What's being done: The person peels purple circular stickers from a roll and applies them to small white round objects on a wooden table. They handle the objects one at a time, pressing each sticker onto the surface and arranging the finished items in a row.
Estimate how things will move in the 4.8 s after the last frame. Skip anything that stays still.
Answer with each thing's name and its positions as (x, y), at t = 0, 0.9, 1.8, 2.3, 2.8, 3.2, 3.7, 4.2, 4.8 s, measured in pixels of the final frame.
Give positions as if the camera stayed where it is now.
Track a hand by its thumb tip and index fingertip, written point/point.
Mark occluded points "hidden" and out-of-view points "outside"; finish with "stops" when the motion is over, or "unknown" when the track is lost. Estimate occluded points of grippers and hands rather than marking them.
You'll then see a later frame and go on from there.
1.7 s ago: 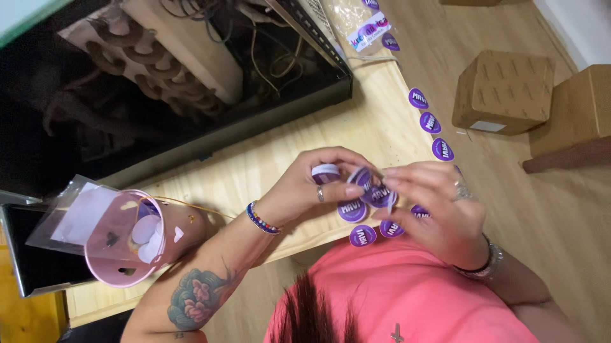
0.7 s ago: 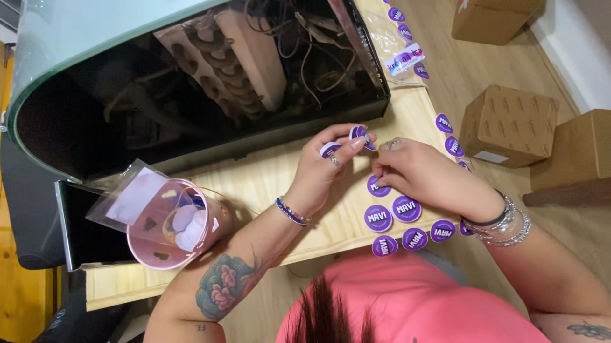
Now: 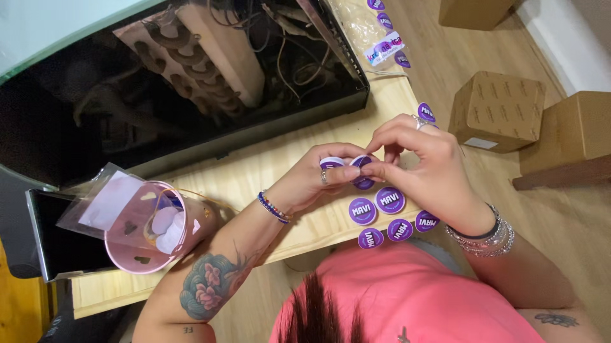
stack of purple round stickers: (339, 166) (334, 152) (323, 139) (329, 156) (326, 144) (328, 148) (326, 145) (307, 134) (331, 159)
purple round MAVI sticker: (362, 165) (387, 149) (361, 173) (361, 173) (361, 173) (361, 173) (361, 173) hidden hidden
purple round MAVI sticker: hidden hidden (337, 130) (354, 152) (375, 148) (367, 146) (374, 141) (363, 176) (362, 175)
left hand: (358, 169)/(370, 158) (357, 151)/(368, 141) (330, 130)/(351, 129) (361, 177)/(360, 145) (351, 149)/(355, 136) (353, 152)/(358, 139) (353, 143)/(353, 135) (330, 117)/(331, 113) (352, 170)/(368, 153)
right hand: (361, 168)/(369, 152) (388, 141)/(397, 141) (360, 158)/(369, 127) (360, 160)/(350, 126) (384, 154)/(375, 135) (370, 165)/(356, 133) (378, 139)/(365, 134) (356, 177)/(354, 173) (361, 189)/(360, 132)

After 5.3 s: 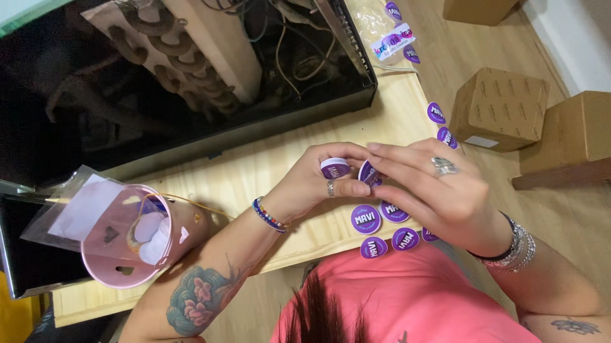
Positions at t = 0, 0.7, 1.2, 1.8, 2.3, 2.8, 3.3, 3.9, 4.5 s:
stack of purple round stickers: (339, 169) (330, 151) (325, 145) (323, 148) (328, 157) (338, 175) (338, 176) (343, 183) (329, 152)
purple round MAVI sticker: (368, 173) (394, 164) (368, 178) (363, 185) stops
purple round MAVI sticker: hidden (353, 143) (347, 135) (347, 136) (356, 152) (368, 187) (371, 189) (388, 200) (407, 161)
left hand: (368, 191)/(374, 163) (355, 155)/(357, 138) (355, 143)/(355, 127) (351, 144)/(355, 134) (355, 165)/(368, 140) (368, 206)/(376, 164) (367, 208)/(378, 169) (374, 217)/(385, 186) (359, 159)/(363, 143)
right hand: (375, 189)/(372, 161) (394, 159)/(398, 157) (376, 174)/(367, 156) (413, 238)/(394, 203) (408, 223)/(395, 227) (367, 197)/(361, 165) (370, 201)/(370, 170) (392, 198)/(390, 197) (414, 153)/(407, 151)

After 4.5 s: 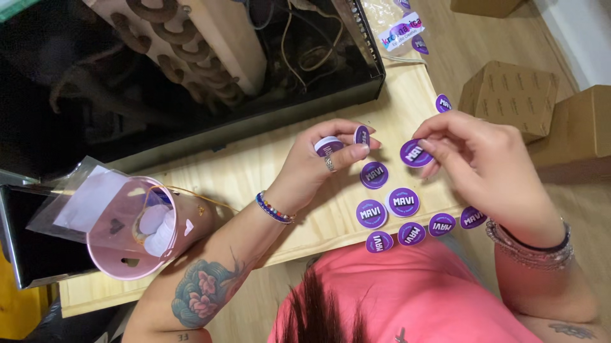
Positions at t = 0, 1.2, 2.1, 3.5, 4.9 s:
stack of purple round stickers: (336, 144) (325, 135) (330, 147) (337, 147) (346, 171)
purple round MAVI sticker: (416, 152) (373, 177) stops
left hand: (367, 150)/(371, 134) (360, 130)/(360, 115) (369, 147)/(357, 158) (367, 145)/(357, 150) (373, 201)/(386, 168)
right hand: (424, 145)/(417, 143) (380, 186)/(370, 167) (416, 148)/(404, 155) (407, 164)/(395, 166) (380, 198)/(374, 166)

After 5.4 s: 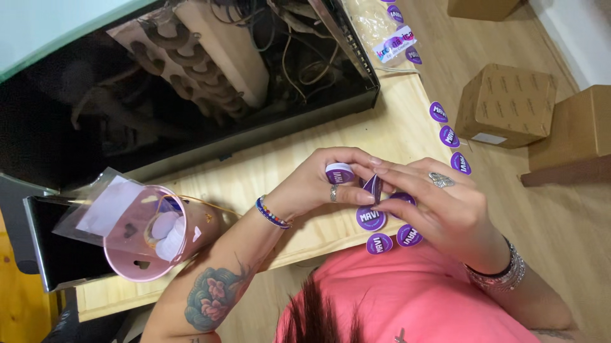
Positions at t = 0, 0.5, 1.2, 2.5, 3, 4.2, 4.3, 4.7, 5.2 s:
stack of purple round stickers: (342, 174) (344, 176) (313, 135) (330, 146) (335, 162) (332, 154) stops
purple round MAVI sticker: (375, 189) (386, 185) (385, 176) (369, 180) stops
purple round MAVI sticker: hidden hidden hidden hidden (362, 166) (363, 156) (364, 155) (359, 154) (374, 156)
left hand: (370, 202)/(384, 173) (373, 203)/(387, 178) (352, 133)/(347, 116) (370, 159)/(371, 134) (371, 178)/(377, 150) (370, 173)/(366, 141) (369, 170)/(366, 140) (373, 166)/(368, 140) (369, 157)/(372, 134)
right hand: (377, 204)/(381, 174) (397, 197)/(388, 185) (382, 174)/(381, 163) (376, 145)/(372, 136) (363, 178)/(356, 148) (363, 164)/(360, 138) (364, 163)/(362, 137) (367, 167)/(356, 143) (375, 173)/(379, 150)

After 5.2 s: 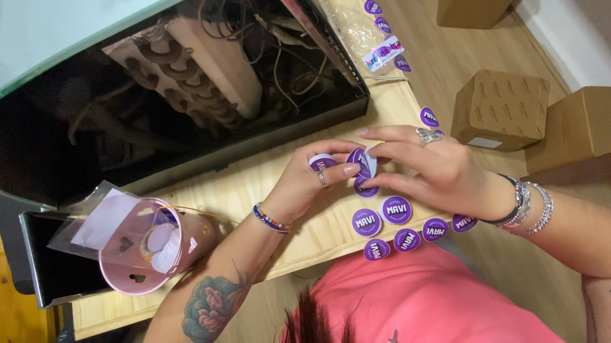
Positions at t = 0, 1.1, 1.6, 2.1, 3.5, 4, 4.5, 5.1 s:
stack of purple round stickers: (327, 163) (307, 140) (307, 140) (314, 150) (325, 144) (331, 149) (338, 157) (345, 152)
purple round MAVI sticker: (368, 164) (372, 178) (368, 183) (364, 181) hidden hidden hidden hidden
purple round MAVI sticker: hidden (329, 130) (330, 131) (343, 147) (367, 183) stops
left hand: (363, 165)/(366, 143) (330, 130)/(331, 116) (331, 130)/(333, 117) (339, 153)/(348, 137) (320, 124)/(348, 124) (323, 132)/(344, 147) (326, 138)/(357, 136) (322, 138)/(360, 142)
right hand: (369, 181)/(372, 157) (371, 170)/(363, 164) (363, 179)/(359, 179) (375, 138)/(378, 137) (368, 180)/(371, 172) (332, 168)/(325, 125) (336, 164)/(328, 136) (346, 159)/(342, 133)

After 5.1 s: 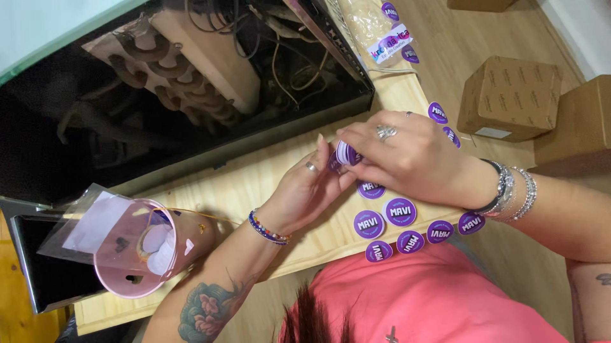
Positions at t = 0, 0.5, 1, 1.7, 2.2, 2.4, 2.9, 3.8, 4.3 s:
stack of purple round stickers: (347, 153) (352, 152) (354, 164) (358, 166) (360, 163) (342, 140) (336, 133) (353, 152) (360, 199)
purple round MAVI sticker: hidden hidden hidden (366, 168) (387, 173) (400, 145) (389, 174) (373, 187) (373, 187)
left hand: (322, 138)/(362, 142) (342, 155)/(368, 145) (357, 179)/(364, 142) (366, 187)/(367, 150) (366, 186)/(371, 152) (349, 157)/(352, 132) (343, 150)/(347, 121) (363, 171)/(364, 135) (370, 224)/(378, 206)
right hand: (347, 161)/(343, 133) (352, 159)/(347, 140) (363, 180)/(353, 142) (372, 175)/(360, 149) (383, 164)/(380, 169) (401, 146)/(376, 143) (401, 157)/(363, 164) (378, 147)/(385, 141) (369, 181)/(357, 186)

